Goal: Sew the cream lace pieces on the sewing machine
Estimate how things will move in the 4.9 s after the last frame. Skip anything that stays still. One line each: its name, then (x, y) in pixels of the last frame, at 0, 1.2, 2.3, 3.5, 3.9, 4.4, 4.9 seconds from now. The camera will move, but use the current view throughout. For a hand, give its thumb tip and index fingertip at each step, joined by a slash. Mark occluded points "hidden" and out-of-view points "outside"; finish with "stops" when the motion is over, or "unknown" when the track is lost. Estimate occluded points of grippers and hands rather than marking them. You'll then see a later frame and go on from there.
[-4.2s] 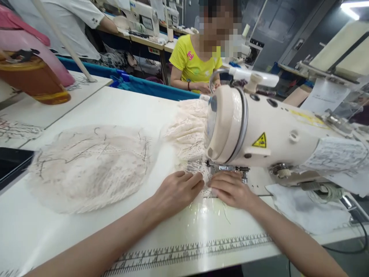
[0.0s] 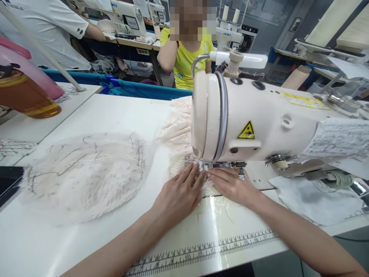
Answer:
cream lace piece: (191, 169) (191, 168) (190, 173) (194, 171) (195, 174) (196, 174) (198, 174)
left hand: (201, 189)/(205, 173) (194, 184)/(204, 175) (196, 191)/(190, 200) (200, 194)/(195, 199) (201, 194)/(195, 200) (200, 195)/(207, 173) (199, 194)/(208, 172)
right hand: (215, 178)/(209, 177) (212, 178)/(203, 178) (206, 197)/(202, 198) (203, 202)/(205, 196) (203, 201)/(207, 198) (205, 198)/(204, 200) (204, 196)/(203, 198)

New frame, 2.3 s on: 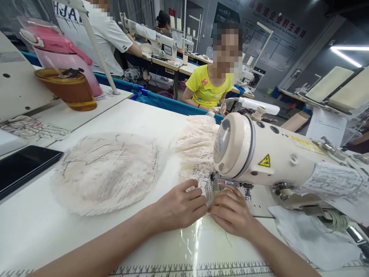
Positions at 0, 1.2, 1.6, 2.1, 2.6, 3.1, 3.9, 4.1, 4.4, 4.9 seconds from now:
cream lace piece: (201, 185) (205, 184) (205, 187) (206, 187) (207, 188) (207, 190) (211, 191) (210, 190) (209, 192) (205, 180)
left hand: (205, 203)/(198, 211) (208, 207)/(202, 212) (209, 207)/(202, 213) (206, 209)/(215, 189) (205, 207)/(216, 188) (206, 206)/(215, 186) (207, 203)/(215, 185) (206, 204)/(214, 186) (207, 204)/(217, 187) (207, 198)/(211, 194)
right hand: (212, 212)/(209, 212) (210, 216)/(212, 210) (210, 215)/(213, 213) (211, 212)/(209, 214) (210, 211)/(209, 212) (215, 206)/(211, 210) (222, 198)/(219, 201) (224, 196)/(221, 199) (223, 195)/(220, 193) (217, 199)/(210, 202)

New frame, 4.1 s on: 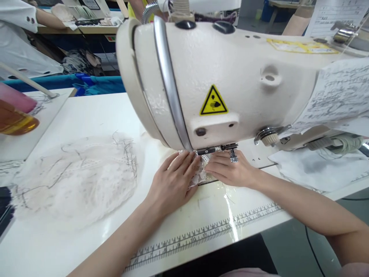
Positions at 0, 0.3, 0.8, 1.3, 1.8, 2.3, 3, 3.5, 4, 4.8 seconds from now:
cream lace piece: (196, 165) (195, 167) (185, 157) (183, 154) (178, 151) (175, 150) (175, 150) (172, 150) (172, 147) (169, 153)
left hand: (197, 179)/(201, 158) (198, 179)/(203, 159) (193, 174)/(199, 168) (192, 170)/(196, 164) (194, 171)/(200, 158) (195, 174)/(202, 159) (196, 173)/(203, 158) (197, 172)/(200, 157) (196, 171)/(197, 154) (152, 169)/(155, 163)
right hand: (210, 166)/(210, 169) (212, 164)/(208, 163) (206, 170)/(201, 175) (207, 166)/(200, 171) (210, 162)/(203, 162) (210, 157)/(201, 158) (207, 163)/(203, 157) (206, 167)/(200, 160) (205, 167)/(199, 156) (209, 166)/(206, 163)

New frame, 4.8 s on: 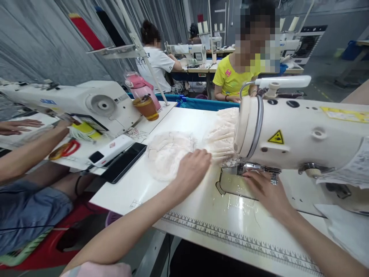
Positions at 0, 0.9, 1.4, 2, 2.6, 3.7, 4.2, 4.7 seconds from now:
cream lace piece: (168, 154) (174, 154) (163, 145) (147, 112) (138, 103) (229, 210) (235, 204) (233, 198)
left hand: (208, 162)/(209, 159) (167, 153)/(168, 155) (138, 119)/(140, 119) (115, 91)/(118, 91) (91, 67)/(98, 64) (236, 173)/(233, 181) (244, 200)/(249, 184) (239, 188)/(244, 174)
right hand: (247, 179)/(245, 176) (246, 179)/(243, 175) (247, 179)/(243, 176) (247, 177)/(243, 175) (249, 177)/(243, 175) (259, 171)/(248, 168) (258, 177)/(246, 176) (253, 177)/(242, 171)

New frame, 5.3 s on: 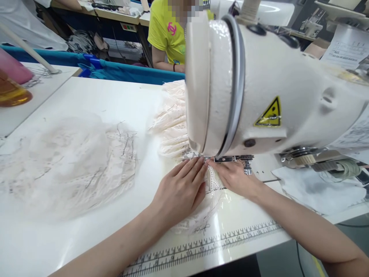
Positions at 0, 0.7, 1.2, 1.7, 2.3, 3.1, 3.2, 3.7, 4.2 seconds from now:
cream lace piece: (203, 196) (203, 196) (205, 193) (197, 177) (200, 175) (200, 173) stops
left hand: (206, 182)/(209, 166) (206, 181)/(210, 165) (209, 195)/(213, 185) (183, 208)/(198, 203) (212, 197)/(211, 190) (205, 198)/(209, 194) (204, 194)/(209, 194) (202, 191)/(209, 190) (203, 192)/(208, 186)
right hand: (221, 170)/(206, 162) (222, 170)/(209, 161) (224, 182)/(217, 190) (216, 199)/(214, 188) (216, 191)/(218, 189) (215, 191)/(217, 190) (214, 192)/(216, 191) (216, 196)/(207, 181) (215, 188)/(211, 184)

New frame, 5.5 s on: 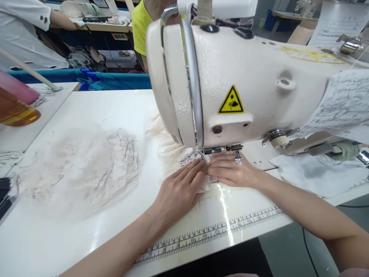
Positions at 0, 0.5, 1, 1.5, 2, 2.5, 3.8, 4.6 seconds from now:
left hand: (202, 182)/(207, 173) (195, 177)/(198, 168) (192, 175)/(198, 161) (199, 175)/(203, 160) (200, 172)/(205, 159) (199, 174)/(204, 167) (191, 173)/(200, 160) (201, 176)/(201, 158)
right hand: (212, 173)/(208, 173) (208, 172)/(203, 177) (210, 169)/(202, 173) (213, 165)/(205, 166) (215, 161)/(208, 161) (214, 162)/(206, 160) (206, 172)/(198, 177) (211, 167)/(205, 170)

